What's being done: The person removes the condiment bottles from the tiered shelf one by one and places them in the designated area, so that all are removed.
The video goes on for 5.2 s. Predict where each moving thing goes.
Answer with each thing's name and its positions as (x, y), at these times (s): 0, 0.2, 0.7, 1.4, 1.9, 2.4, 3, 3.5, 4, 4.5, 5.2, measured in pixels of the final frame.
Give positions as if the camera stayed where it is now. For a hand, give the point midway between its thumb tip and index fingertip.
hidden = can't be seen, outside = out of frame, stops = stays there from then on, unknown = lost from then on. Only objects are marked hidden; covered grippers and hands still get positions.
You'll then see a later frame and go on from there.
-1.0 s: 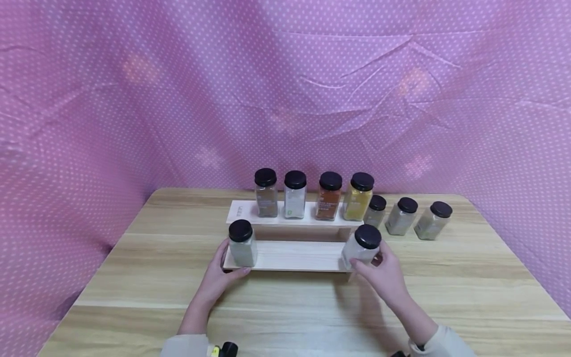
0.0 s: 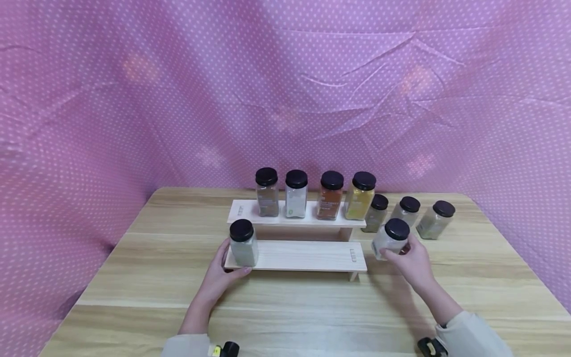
right hand: (382, 241) (382, 240) (379, 237) (377, 237) (376, 237) (375, 235) (389, 233) (394, 237) (393, 244) (372, 252) (318, 256)

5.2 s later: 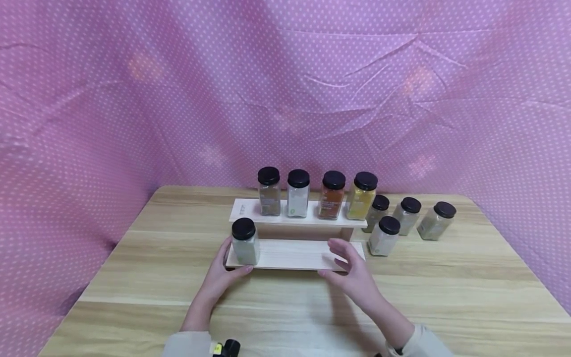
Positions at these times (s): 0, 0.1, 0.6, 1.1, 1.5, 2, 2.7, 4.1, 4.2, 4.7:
black-lidded jar of pale green seasoning: (245, 242) (245, 242) (245, 242) (245, 242) (245, 242) (246, 242) (248, 242) (298, 253) (304, 255) (338, 259)
right hand: (320, 255) (311, 254) (277, 252) (255, 246) (243, 242) (240, 241) (242, 240) (290, 252) (298, 254) (331, 258)

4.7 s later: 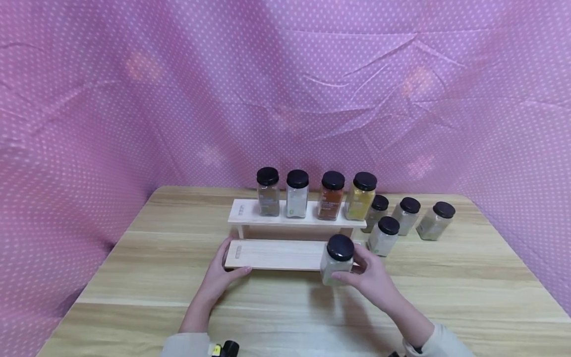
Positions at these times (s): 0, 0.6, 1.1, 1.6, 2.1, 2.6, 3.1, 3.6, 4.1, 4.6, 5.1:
black-lidded jar of pale green seasoning: (337, 260) (378, 263) (408, 263) (417, 256) (416, 247) (414, 243) stops
right hand: (330, 259) (372, 262) (405, 262) (414, 255) (411, 247) (407, 240) (407, 239) (407, 240) (412, 237) (426, 231) (425, 210)

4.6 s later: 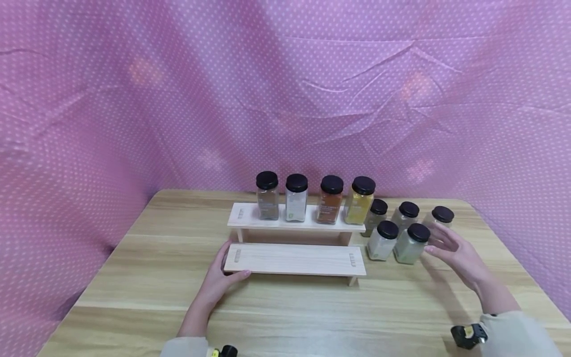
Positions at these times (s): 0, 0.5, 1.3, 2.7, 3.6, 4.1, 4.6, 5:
black-lidded jar of yellow seasoning: (360, 201) (360, 201) (360, 201) (360, 201) (366, 212) (379, 224) (405, 243) (424, 258)
right hand: (425, 235) (424, 214) (377, 201) (353, 201) (357, 212) (371, 225) (395, 242) (417, 256)

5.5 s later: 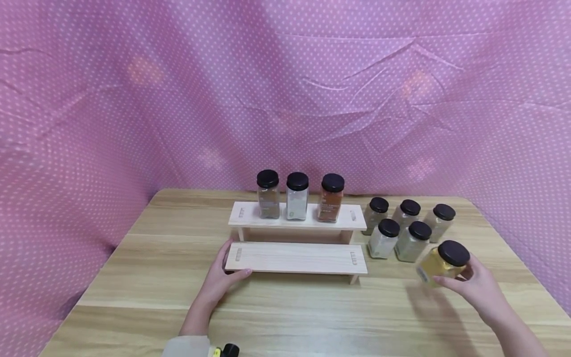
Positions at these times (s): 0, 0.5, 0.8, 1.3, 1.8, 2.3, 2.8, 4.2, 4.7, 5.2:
black-lidded jar of yellow seasoning: (442, 264) (454, 259) (453, 254) (447, 249) stops
right hand: (434, 262) (446, 257) (447, 254) (442, 248) (438, 245) (439, 244) unknown

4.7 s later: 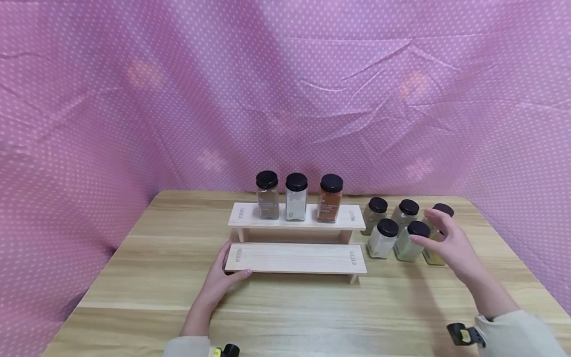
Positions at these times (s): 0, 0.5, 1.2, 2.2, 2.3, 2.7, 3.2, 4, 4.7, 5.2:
black-lidded jar of red-brown spice: (329, 199) (329, 199) (329, 199) (329, 199) (329, 199) (332, 202) (341, 206) (370, 230) (391, 252) (398, 261)
right hand: (415, 222) (375, 216) (342, 209) (322, 198) (322, 199) (323, 201) (330, 206) (359, 229) (381, 250) (388, 259)

